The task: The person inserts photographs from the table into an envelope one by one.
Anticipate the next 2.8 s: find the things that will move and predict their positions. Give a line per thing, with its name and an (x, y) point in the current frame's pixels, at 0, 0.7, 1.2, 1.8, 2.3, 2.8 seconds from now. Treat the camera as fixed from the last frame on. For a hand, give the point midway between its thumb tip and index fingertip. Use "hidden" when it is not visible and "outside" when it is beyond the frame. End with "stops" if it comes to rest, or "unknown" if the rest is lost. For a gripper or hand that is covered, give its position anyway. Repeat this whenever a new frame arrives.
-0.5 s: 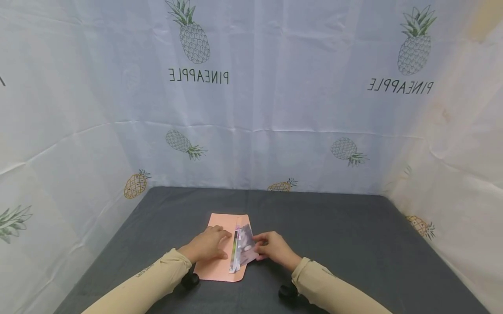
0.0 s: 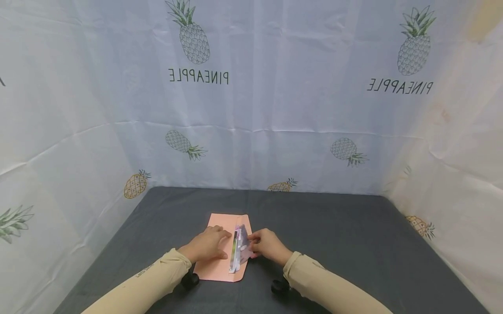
right hand: (247, 248) (243, 251) (242, 252) (240, 255) (238, 258) unknown

